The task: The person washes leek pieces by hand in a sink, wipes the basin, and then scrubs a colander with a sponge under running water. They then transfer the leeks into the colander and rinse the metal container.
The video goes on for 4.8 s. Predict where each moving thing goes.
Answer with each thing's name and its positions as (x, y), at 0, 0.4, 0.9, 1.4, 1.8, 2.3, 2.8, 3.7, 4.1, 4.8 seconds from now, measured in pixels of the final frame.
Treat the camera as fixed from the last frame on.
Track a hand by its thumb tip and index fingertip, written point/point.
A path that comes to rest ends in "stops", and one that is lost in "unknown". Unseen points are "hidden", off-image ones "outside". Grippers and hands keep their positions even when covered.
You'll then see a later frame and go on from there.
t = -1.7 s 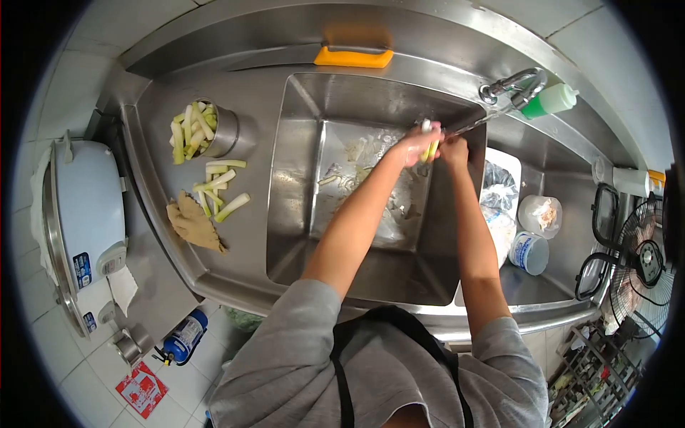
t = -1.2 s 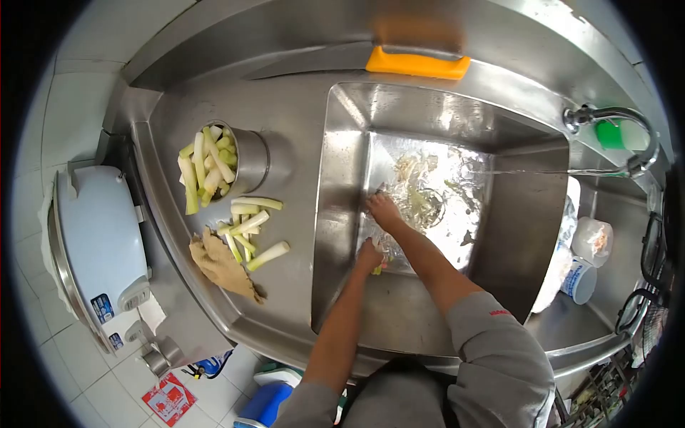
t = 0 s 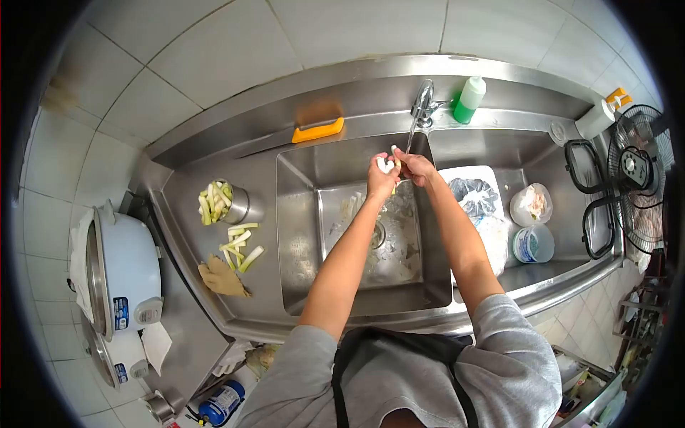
bunch of leek pieces: (385, 166) (391, 161) (375, 149) (388, 154) (389, 152) (388, 152) (389, 151) (391, 148) (394, 149) (386, 158)
single leek piece: (395, 151) (400, 165) (407, 165) (402, 155) (404, 154) (406, 154) (405, 152) (405, 151) (406, 153) (397, 150)
left hand: (398, 166)/(387, 153) (394, 160)/(390, 152) (384, 152)/(377, 141) (401, 155)/(391, 144) (401, 152)/(393, 143) (401, 150)/(392, 143) (403, 150)/(394, 141) (404, 148)/(397, 140) (404, 149)/(398, 139) (396, 157)/(391, 150)
right hand: (395, 148)/(392, 159) (401, 157)/(397, 166) (413, 168)/(409, 161) (404, 161)/(407, 159) (404, 161)/(408, 158) (408, 165)/(413, 156) (408, 163)/(413, 157) (411, 158)/(409, 154) (410, 159)/(408, 156) (404, 145)/(407, 155)

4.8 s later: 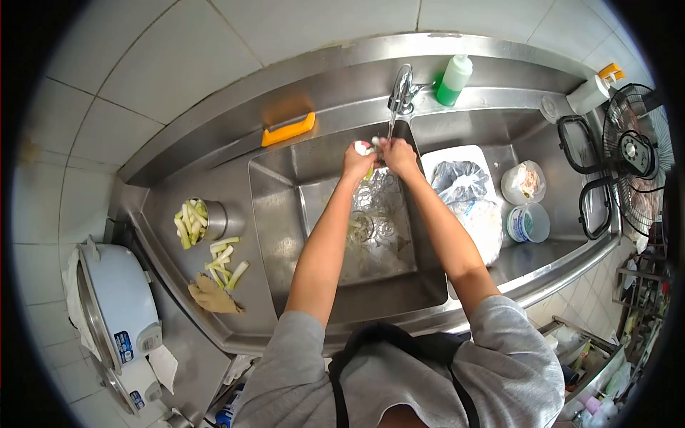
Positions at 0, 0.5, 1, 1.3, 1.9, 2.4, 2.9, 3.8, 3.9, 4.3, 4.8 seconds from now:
bunch of leek pieces: (365, 151) (366, 155) (390, 134) (373, 132) (223, 249) (233, 255) stops
left hand: (376, 150)/(370, 144) (376, 146)/(366, 141) (405, 131)/(394, 127) (371, 136)/(359, 128) (226, 250)/(211, 241) (206, 256)/(203, 261) (198, 284)/(193, 282) (381, 121)/(386, 121) (369, 132)/(375, 128) (406, 131)/(403, 123) (375, 149)/(385, 148)
right hand: (384, 137)/(388, 147) (380, 145)/(388, 150) (397, 139)/(388, 138) (381, 143)/(370, 145) (382, 131)/(378, 129) (374, 144)/(373, 146) (408, 108)/(405, 108) (415, 108)/(409, 110) (390, 137)/(383, 131) (427, 93)/(426, 88) (384, 156)/(384, 153)

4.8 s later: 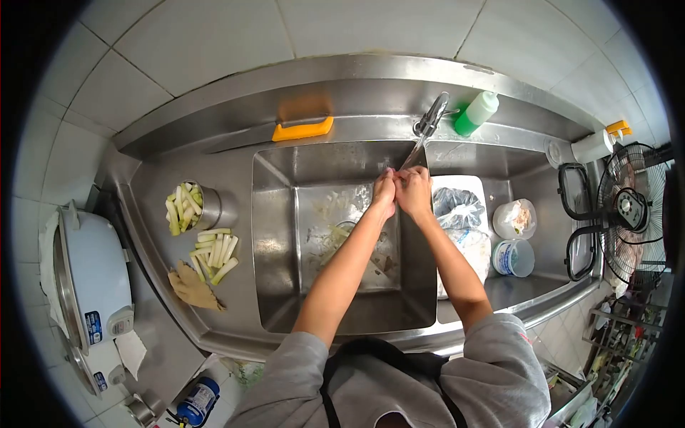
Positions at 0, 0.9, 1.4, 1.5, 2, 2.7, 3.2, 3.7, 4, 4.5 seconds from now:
clump of leek peel scraps: (338, 238) (338, 238) (338, 238) (338, 238) (338, 238) (339, 262) (345, 272) stops
left hand: (389, 166)/(397, 166) (389, 187)/(389, 184) (402, 169)/(406, 165) (377, 176)/(380, 173) (306, 246)/(296, 236) (326, 246)/(326, 241) (327, 220)/(321, 204) (340, 258)/(337, 254) (323, 233)/(319, 222) (328, 258)/(321, 248)
right hand: (398, 175)/(398, 172) (386, 137)/(396, 121) (442, 107)/(443, 103) (450, 110)/(448, 100) (331, 197)/(334, 187) (344, 238)/(346, 238) (361, 199)/(363, 192) (343, 238)/(345, 234) (344, 251)/(344, 250) (345, 238)/(343, 234)

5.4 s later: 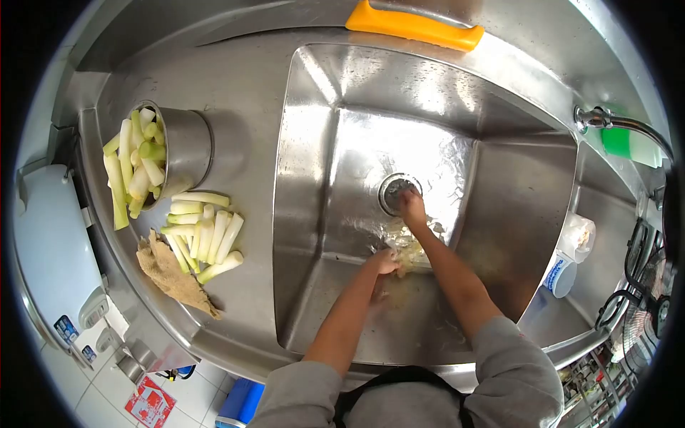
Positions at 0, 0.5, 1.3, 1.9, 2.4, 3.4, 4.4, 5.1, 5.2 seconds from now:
left hand: (398, 258)/(391, 249) (374, 202)/(372, 179) (375, 228)/(373, 204) (371, 233)/(368, 225) (391, 258)/(378, 250) (351, 226)/(347, 219) (368, 222)/(367, 218) stops
right hand: (401, 196)/(402, 193) (396, 194)/(398, 193) (397, 193)/(397, 192) (414, 202)/(414, 202) (395, 194)/(395, 192) stops

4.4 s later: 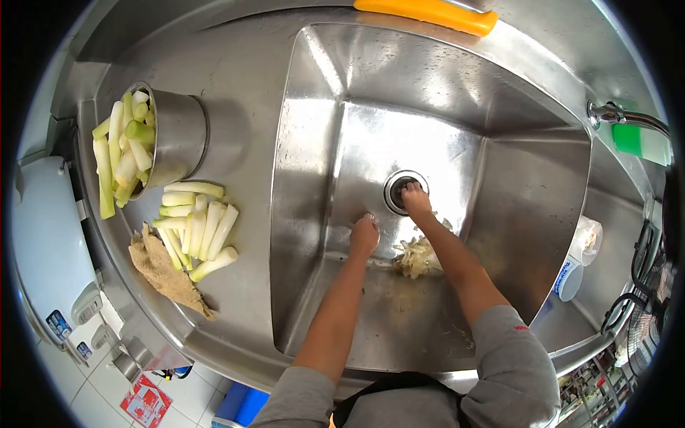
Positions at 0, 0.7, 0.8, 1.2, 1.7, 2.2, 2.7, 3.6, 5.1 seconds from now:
clump of leek peel scraps: (415, 257) (415, 257) (415, 257) (415, 257) (421, 256) (410, 268) (410, 327) (568, 389) hidden
left hand: (373, 221)/(371, 216) (369, 221)/(367, 216) (369, 221)/(367, 216) (384, 231)/(377, 221) (362, 226)/(357, 217) (357, 241)/(346, 234) (383, 237)/(375, 226) (421, 271)/(415, 262) (381, 232)/(381, 229)
right hand: (407, 193)/(406, 192) (404, 190)/(405, 189) (403, 192)/(402, 190) (421, 225)/(420, 220) (411, 255)/(413, 248) (389, 267)/(402, 252) (394, 321)/(397, 311) (574, 376)/(571, 370) (439, 258)/(437, 250)

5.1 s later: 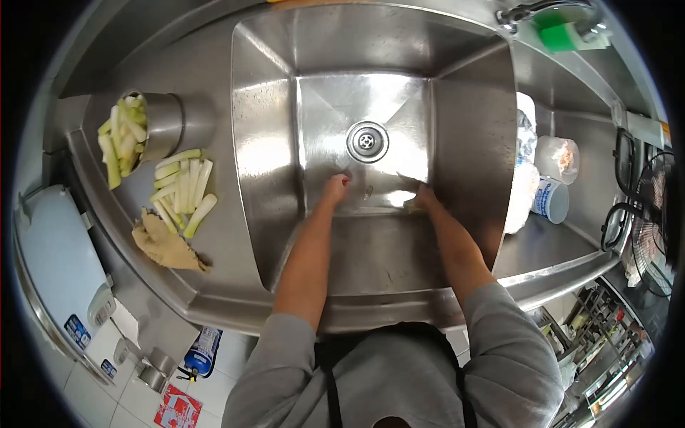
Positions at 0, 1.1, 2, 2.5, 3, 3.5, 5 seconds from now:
small leek scraps: (412, 203) (389, 187) (440, 246) (420, 209) (409, 206) (427, 257) (579, 288)
left hand: (349, 179)/(349, 177) (341, 179)/(340, 176) (362, 182)/(361, 178) (357, 183)/(355, 178) (348, 178)/(345, 174) (364, 186)/(362, 179) (572, 319)/(571, 314)
right hand: (413, 196)/(411, 190) (387, 196)/(387, 193) (436, 249)/(441, 246) (422, 207)/(419, 206) (414, 212)/(407, 208) (425, 263)/(423, 257) (581, 290)/(582, 285)

